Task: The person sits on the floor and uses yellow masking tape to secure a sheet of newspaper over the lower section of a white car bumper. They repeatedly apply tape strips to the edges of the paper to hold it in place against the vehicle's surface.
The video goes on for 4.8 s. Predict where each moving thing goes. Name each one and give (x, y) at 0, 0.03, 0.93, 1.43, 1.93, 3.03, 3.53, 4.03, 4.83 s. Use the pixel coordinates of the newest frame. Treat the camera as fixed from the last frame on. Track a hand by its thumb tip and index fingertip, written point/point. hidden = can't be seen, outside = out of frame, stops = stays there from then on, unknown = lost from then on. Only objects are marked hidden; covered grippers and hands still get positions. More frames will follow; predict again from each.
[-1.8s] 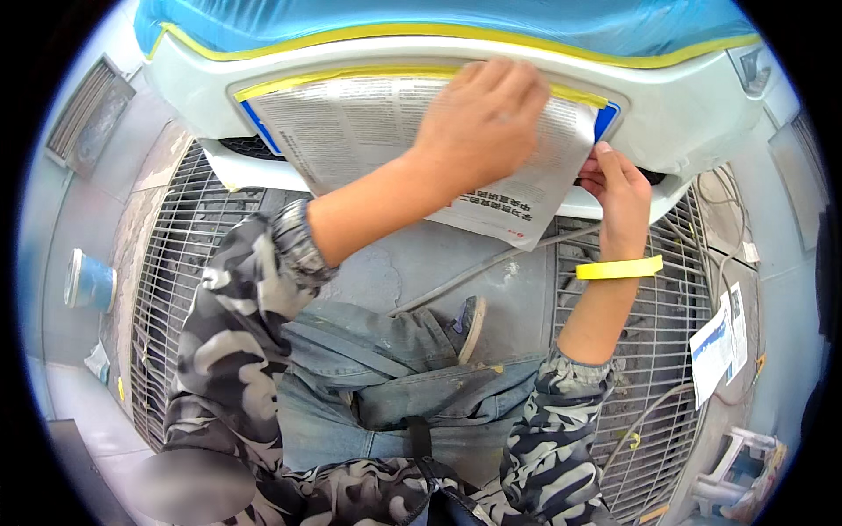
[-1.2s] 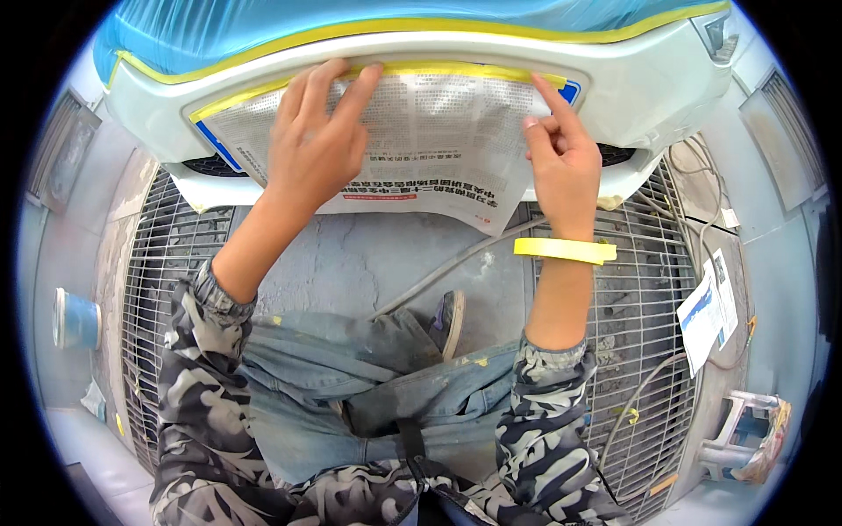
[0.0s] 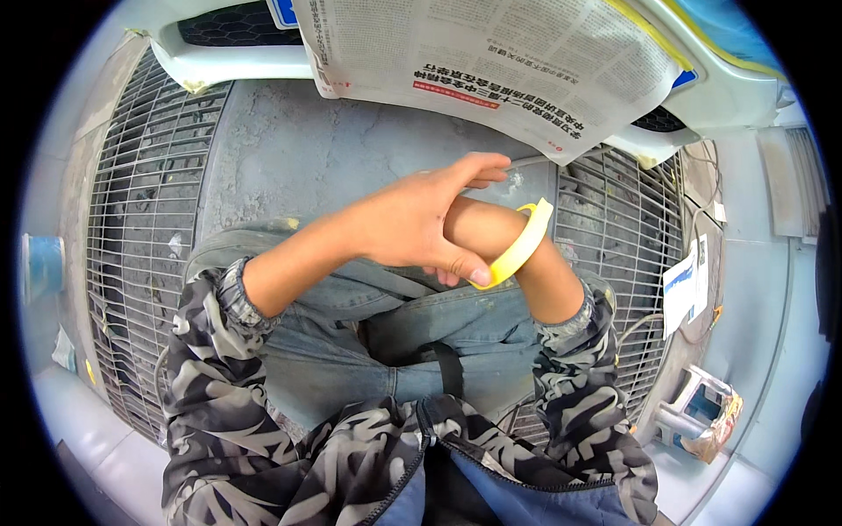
yellow masking tape roll: (513, 246) (510, 250) (643, 137) (749, 115) (711, 112) (712, 106) (714, 104) (685, 207) (593, 238)
yellow masking tape strip: hidden hidden hidden (601, 42) (588, 18) (613, 24) (619, 30) outside outside
left hand: (479, 290)/(506, 167) (483, 292)/(510, 171) (631, 158)/(626, 101) outside outside (666, 59)/(696, 34) (664, 66)/(701, 49) (664, 74)/(699, 52) (647, 37)/(677, 17)
right hand: (432, 271)/(423, 267) (431, 273)/(423, 269) (639, 207)/(637, 176) (738, 90)/(735, 91) (693, 50)/(714, 80) (699, 47)/(716, 79) (717, 65)/(715, 89) (713, 201)/(698, 211) (621, 220)/(606, 239)

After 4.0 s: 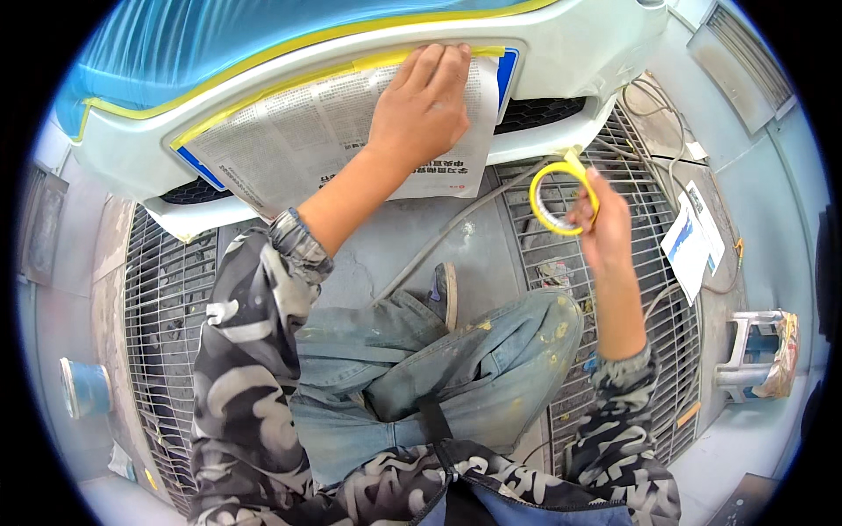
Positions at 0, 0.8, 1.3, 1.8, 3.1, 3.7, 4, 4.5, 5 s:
yellow masking tape roll: (563, 199) (472, 277) (473, 277) (464, 280) (434, 200) (459, 225) (465, 215) (486, 214) (495, 180)
newspaper sheet: (349, 142) (349, 142) (349, 142) (349, 142) (323, 159) (342, 155) (349, 147) (349, 172) (355, 166)
yellow masking tape strip: (428, 54) (431, 49) (431, 47) (433, 50) (466, 48) stops
left hand: (456, 102)/(467, 54) (411, 90)/(420, 49) (465, 82)/(471, 50) (386, 82)/(408, 52) (233, 230)/(228, 227) (250, 224)/(249, 232) (245, 226)/(252, 226) (231, 217)/(227, 216) (229, 216)/(232, 201)
right hand: (593, 172)/(581, 193) (494, 249)/(489, 271) (494, 250)/(489, 275) (484, 252)/(479, 276) (421, 155)/(423, 152) (450, 181)/(458, 197) (455, 177)/(468, 196) (474, 173)/(482, 170) (487, 170)/(477, 137)

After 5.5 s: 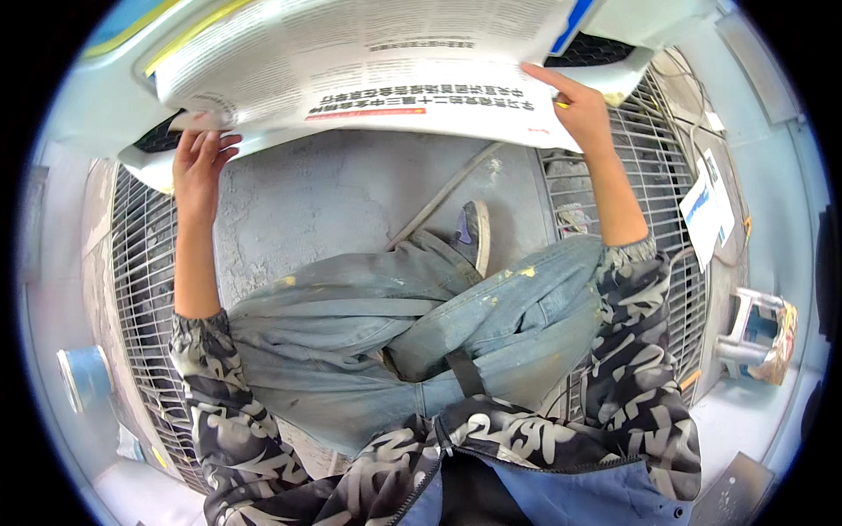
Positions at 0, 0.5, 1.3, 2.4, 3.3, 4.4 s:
yellow masking tape roll: (562, 105) (497, 113) (507, 142) hidden (548, 120) (515, 92)
newspaper sheet: (371, 68) (322, 58) (324, 83) (343, 104) (333, 106) (351, 24)
left hand: (209, 133)/(213, 126) (198, 142)/(195, 144) (219, 172)/(211, 154) (200, 170)/(210, 157) (206, 151)/(214, 153) (201, 129)/(208, 128)
right hand: (536, 97)/(524, 66) (510, 65)/(525, 70) (515, 101)/(525, 69) (540, 87)/(548, 74) (532, 93)/(517, 78) (534, 54)/(530, 57)

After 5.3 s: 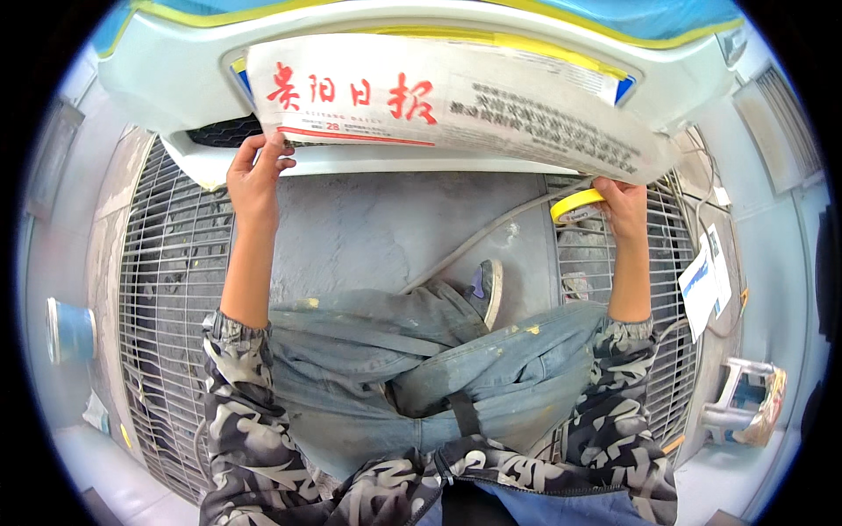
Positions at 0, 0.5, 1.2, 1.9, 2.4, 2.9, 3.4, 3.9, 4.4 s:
yellow masking tape roll: (579, 206) hidden hidden (559, 235) (556, 232) (579, 244) (569, 229) (584, 147) (606, 144)
newspaper sheet: (441, 100) (423, 169) (429, 171) (430, 141) (426, 141) (430, 141) (424, 123) (469, 67) (535, 78)
left hand: (275, 139)/(278, 139) (267, 203)/(273, 183) (278, 223)/(281, 213) (284, 203)/(281, 210) (288, 199)/(274, 201) (266, 200)/(280, 181) (272, 165)/(278, 154) (289, 89)/(282, 108) (479, 128)/(509, 115)
right hand: (591, 179)/(596, 156) (576, 206)/(569, 180) (575, 216)/(564, 200) (564, 196)/(564, 195) (567, 195)/(570, 197) (592, 216)/(571, 188) (579, 187)/(570, 174) (594, 109)/(594, 123) (606, 107)/(607, 126)

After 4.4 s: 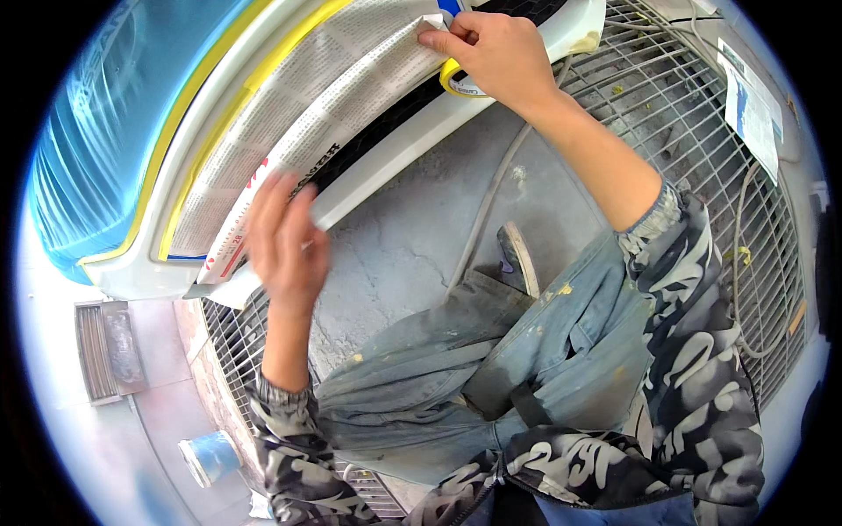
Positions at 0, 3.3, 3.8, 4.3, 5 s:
yellow masking tape roll: (466, 76) hidden hidden (608, 419) (410, 187)
newspaper sheet: (296, 125) hidden hidden (406, 143) (281, 203)
left hand: (301, 215)/(300, 191) (347, 215)/(363, 185) unknown

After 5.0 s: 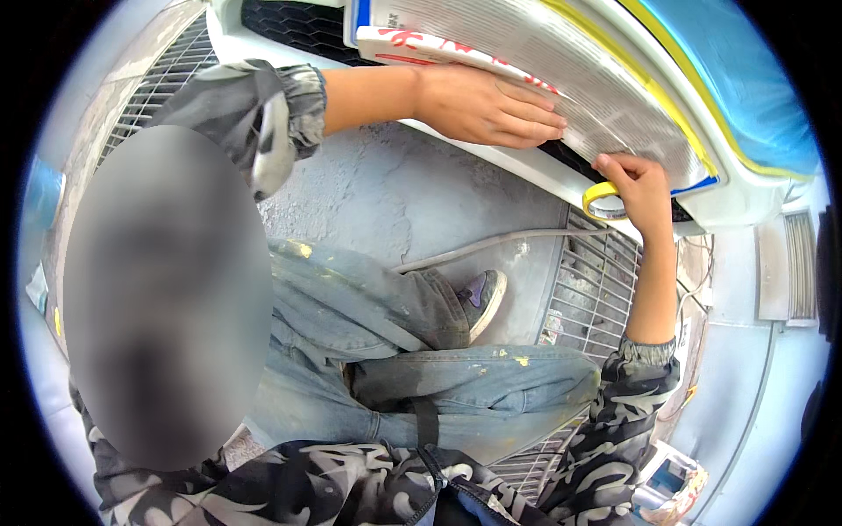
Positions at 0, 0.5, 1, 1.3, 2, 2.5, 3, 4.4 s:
yellow masking tape roll: (608, 201) (593, 209) (600, 207) (582, 243) (514, 264) (505, 269) (503, 274) hidden
newspaper sheet: (553, 76) (490, 75) (524, 81) (574, 166) stops
yellow masking tape strip: hidden hidden hidden hidden hidden hidden (472, 259) (501, 257)
left hand: (509, 134)/(541, 134) (328, 82)/(370, 72) (305, 106)/(334, 90) (383, 294)/(386, 279) (484, 261)/(490, 238) (470, 263)/(466, 253) (455, 253)/(447, 246) (335, 135)/(332, 113)
right hand: (600, 161)/(601, 166) (588, 168)/(586, 176) (599, 168)/(596, 178) (618, 216)/(597, 219) (504, 303)/(515, 279) (499, 305)/(505, 281) (506, 304)/(503, 265) (562, 272)/(567, 264)

